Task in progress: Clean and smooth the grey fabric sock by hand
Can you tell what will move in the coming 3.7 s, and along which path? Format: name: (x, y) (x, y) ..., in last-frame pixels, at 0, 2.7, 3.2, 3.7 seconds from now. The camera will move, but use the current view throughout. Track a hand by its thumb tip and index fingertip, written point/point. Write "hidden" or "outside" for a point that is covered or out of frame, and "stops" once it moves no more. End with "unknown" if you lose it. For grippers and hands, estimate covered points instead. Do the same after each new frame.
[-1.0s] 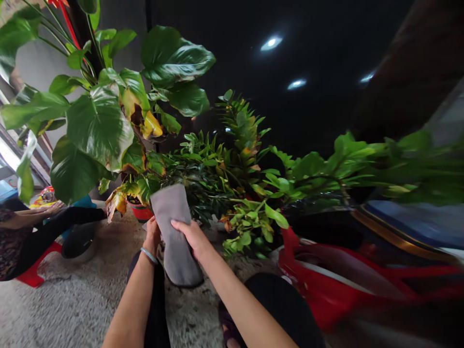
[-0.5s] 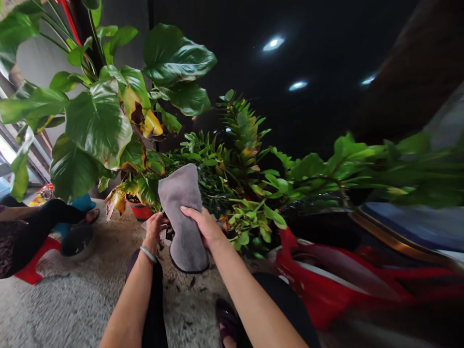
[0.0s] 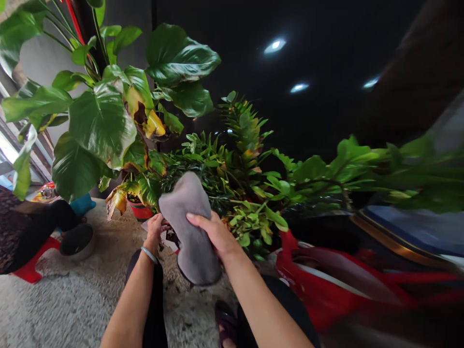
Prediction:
grey fabric sock: (191, 229) (190, 257) (196, 272) hidden
right hand: (185, 218)/(184, 217) (179, 237)/(178, 233) (184, 242)/(181, 239) unknown

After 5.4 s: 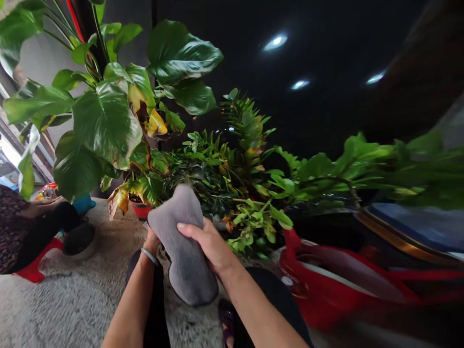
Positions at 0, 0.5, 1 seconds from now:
grey fabric sock: (185, 245) (195, 272) (196, 267)
right hand: (175, 225)/(174, 223) (186, 240)/(184, 239) (188, 238)/(187, 239)

